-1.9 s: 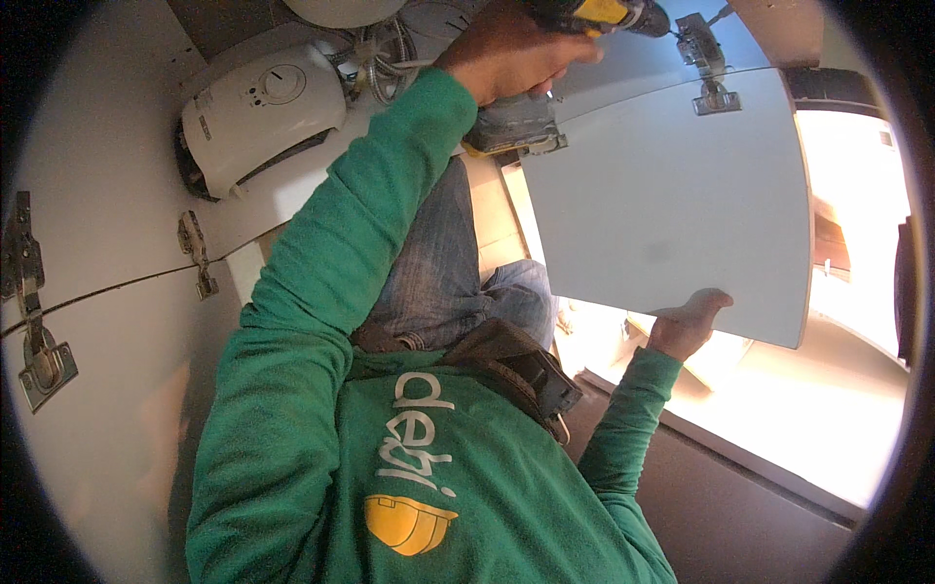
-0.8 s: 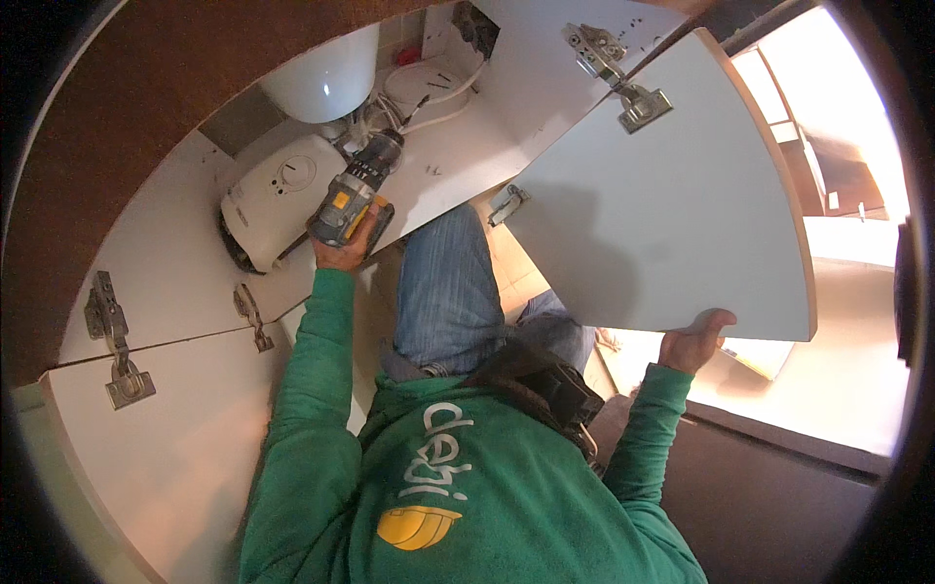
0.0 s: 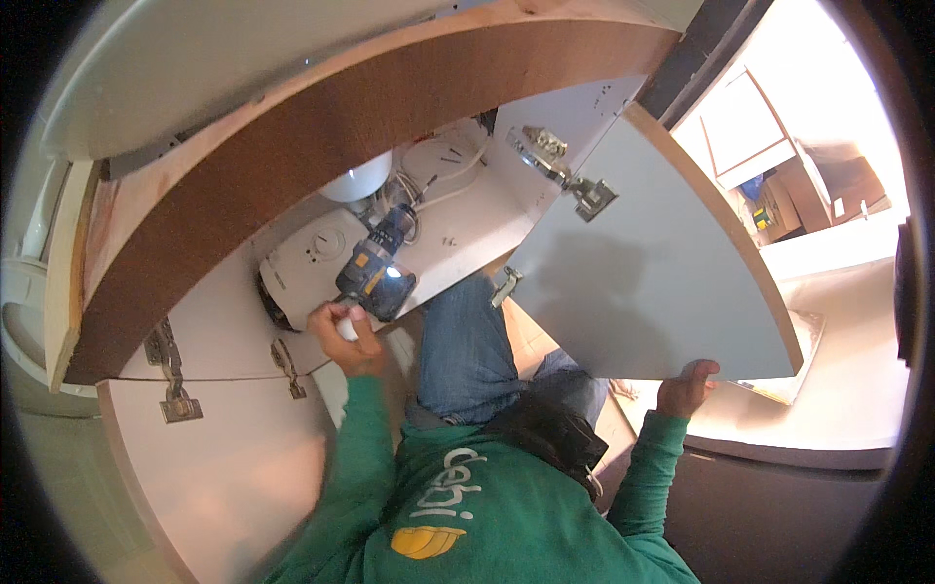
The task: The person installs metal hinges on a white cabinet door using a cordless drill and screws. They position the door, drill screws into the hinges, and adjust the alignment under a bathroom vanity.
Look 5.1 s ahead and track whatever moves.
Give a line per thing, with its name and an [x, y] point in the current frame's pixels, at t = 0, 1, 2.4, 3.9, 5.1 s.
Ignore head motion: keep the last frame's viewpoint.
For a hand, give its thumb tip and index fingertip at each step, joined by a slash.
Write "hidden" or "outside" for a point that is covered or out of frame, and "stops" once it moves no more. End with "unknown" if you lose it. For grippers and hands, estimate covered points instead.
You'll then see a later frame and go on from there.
white and brown cabinet door with hinges: [643, 270] [595, 366] [646, 329] [694, 299] [688, 312]
left hand: [372, 301]/[350, 298] [477, 218]/[472, 201] [588, 189]/[578, 169] [676, 172]/[675, 165] [733, 247]/[731, 245]
right hand: [712, 368]/[704, 346] [645, 433]/[645, 419] [654, 418]/[658, 403] [753, 386]/[737, 347] [752, 416]/[739, 381]

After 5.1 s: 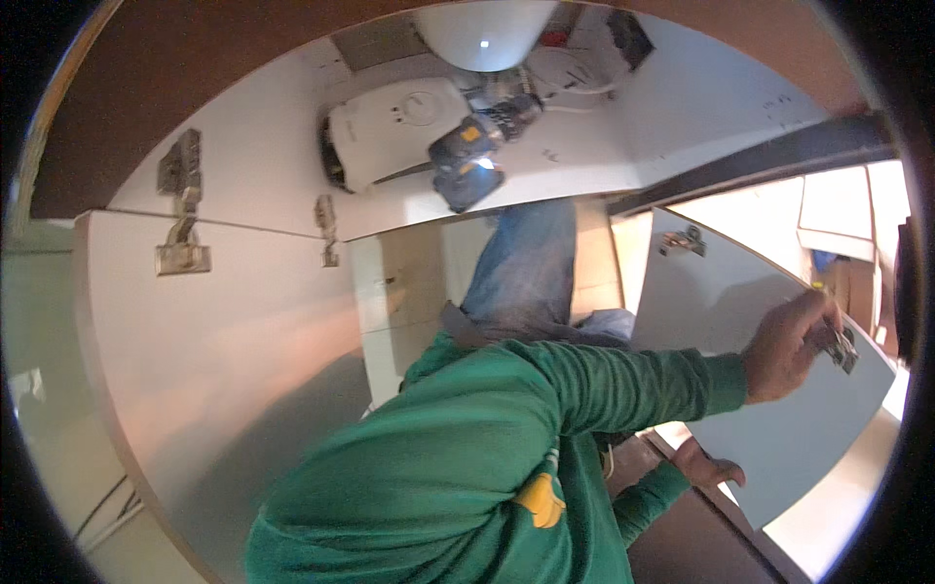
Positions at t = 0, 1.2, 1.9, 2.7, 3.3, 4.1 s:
white and brown cabinet door with hinges: [752, 350] [765, 381] [764, 342] [777, 309] [762, 303] [778, 287]
left hand: [834, 330]/[831, 325] [807, 356]/[825, 342] [777, 253]/[791, 248] [771, 189]/[768, 178] [739, 101]/[753, 133] [784, 180]/[766, 158]
right hand: [743, 478]/[749, 437] [740, 485]/[751, 439] [760, 466]/[765, 416] [754, 421]/[753, 398] [743, 412]/[729, 398] [777, 395]/[767, 380]

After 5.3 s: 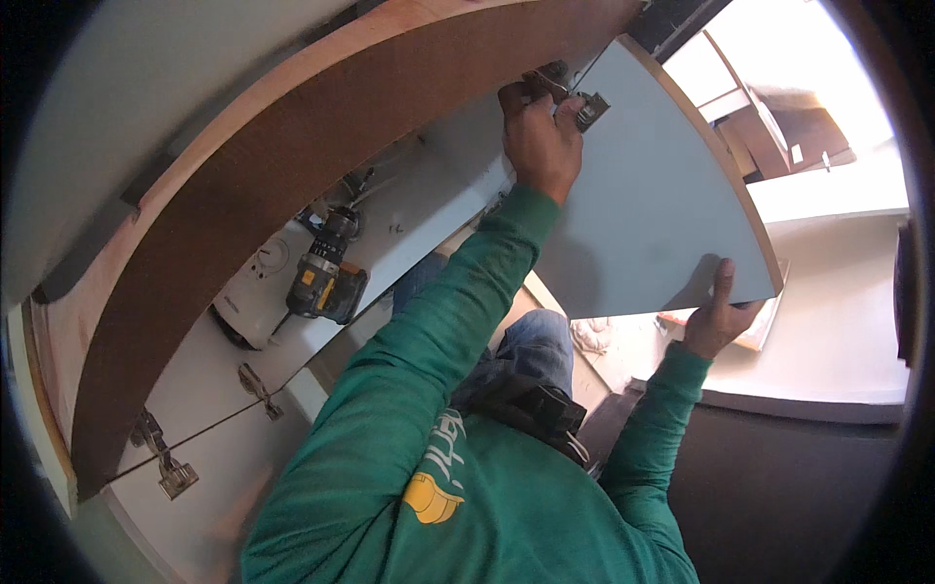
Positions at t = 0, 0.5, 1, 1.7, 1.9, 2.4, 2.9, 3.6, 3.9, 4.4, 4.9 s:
white and brown cabinet door with hinges: [650, 204] [642, 189] [635, 212] [609, 208] [602, 198] [618, 203] [589, 186] [622, 207] [616, 205] [614, 203] [619, 197]
left hand: [576, 101]/[557, 113] [576, 99]/[560, 105] [570, 101]/[556, 114] [476, 243]/[476, 235] [487, 219]/[487, 214] [488, 212]/[488, 206] [470, 196]/[477, 191] [497, 211]/[500, 209] [490, 206]/[493, 205] [477, 200]/[490, 204] [481, 198]/[492, 204]
right hand: [730, 260]/[749, 258] [685, 167]/[728, 157] [628, 70]/[658, 84] [609, 54]/[661, 73] [612, 58]/[661, 75] [606, 56]/[656, 70] [584, 43]/[637, 67] [610, 72]/[657, 94] [606, 69]/[648, 92] [598, 56]/[645, 87] [598, 61]/[649, 89]

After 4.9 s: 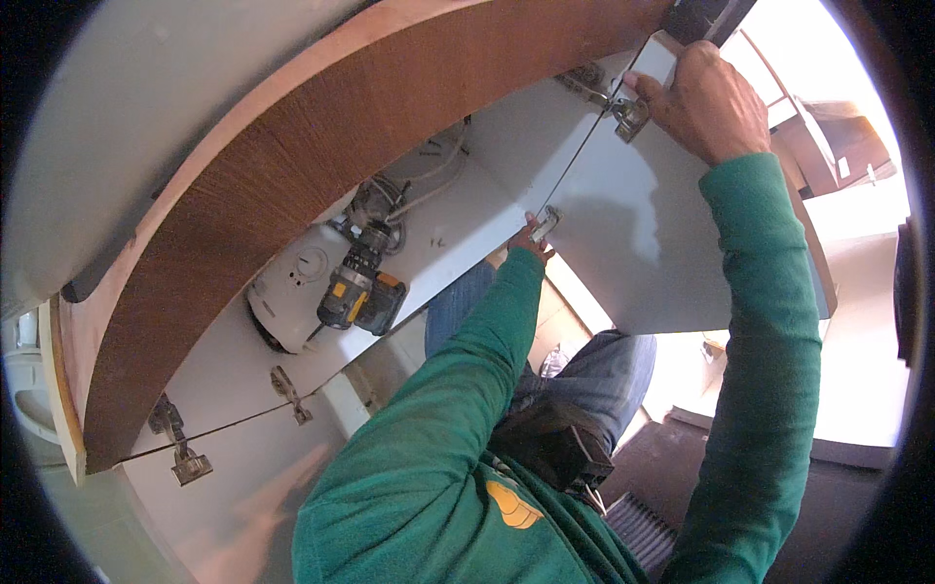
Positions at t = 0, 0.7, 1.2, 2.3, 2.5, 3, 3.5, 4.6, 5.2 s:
white and brown cabinet door with hinges: [665, 216] [642, 222] [668, 234] [645, 233] [647, 237] [666, 224] [666, 228] [648, 237] [653, 240]
left hand: [528, 214]/[539, 220] [521, 259]/[523, 253] [435, 251]/[436, 234] [556, 118]/[552, 105] [575, 103]/[573, 90] [577, 86]/[576, 76] [588, 103]/[589, 99] [579, 90]/[576, 84] [576, 99]/[571, 87]
right hand: [634, 68]/[689, 97] [638, 79]/[681, 106] [654, 84]/[695, 111] [645, 79]/[669, 30] [645, 78]/[663, 28] [663, 64]/[693, 41] [660, 61]/[688, 29] [639, 75]/[665, 15] [640, 80]/[666, 22]

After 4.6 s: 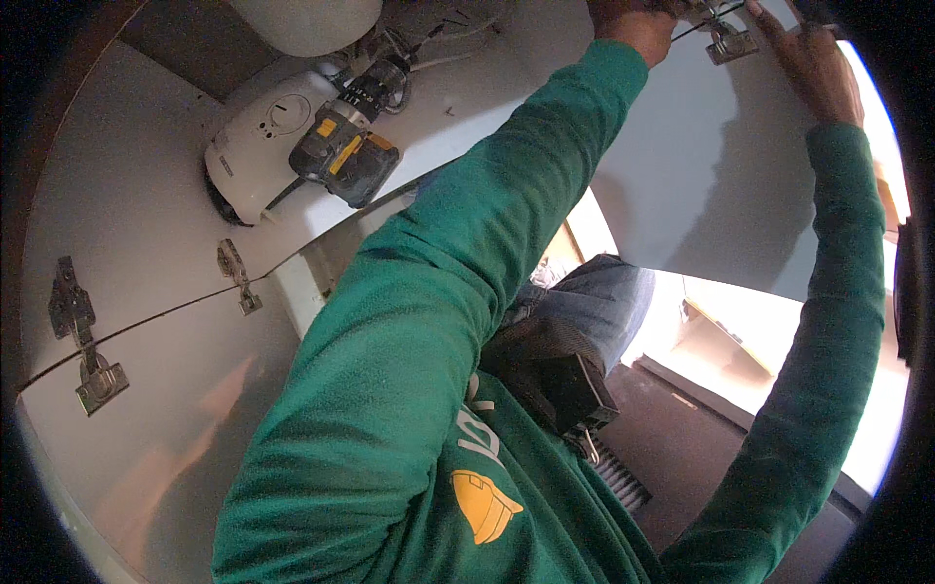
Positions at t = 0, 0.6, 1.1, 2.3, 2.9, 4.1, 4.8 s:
white and brown cabinet door with hinges: [709, 168] [717, 173] [717, 172] [717, 174] [714, 174] [739, 168] [741, 175]
left hand: [667, 3]/outside [668, 6]/outside [666, 11]/outside [675, 12]/[670, 0] [674, 20]/[673, 11] [679, 22]/[673, 10] [616, 89]/[605, 88]

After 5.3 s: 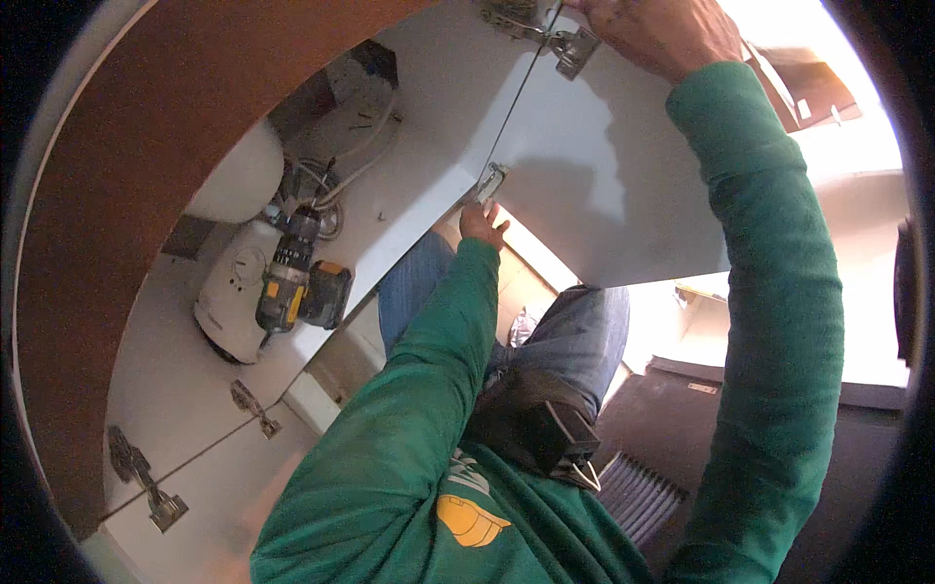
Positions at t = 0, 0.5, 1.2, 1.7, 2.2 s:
white and brown cabinet door with hinges: [621, 168] [604, 166] stops
left hand: [451, 200]/[460, 197] [465, 188]/[471, 185] [461, 179]/[473, 184] [449, 173]/[476, 178] [456, 176]/[475, 183]

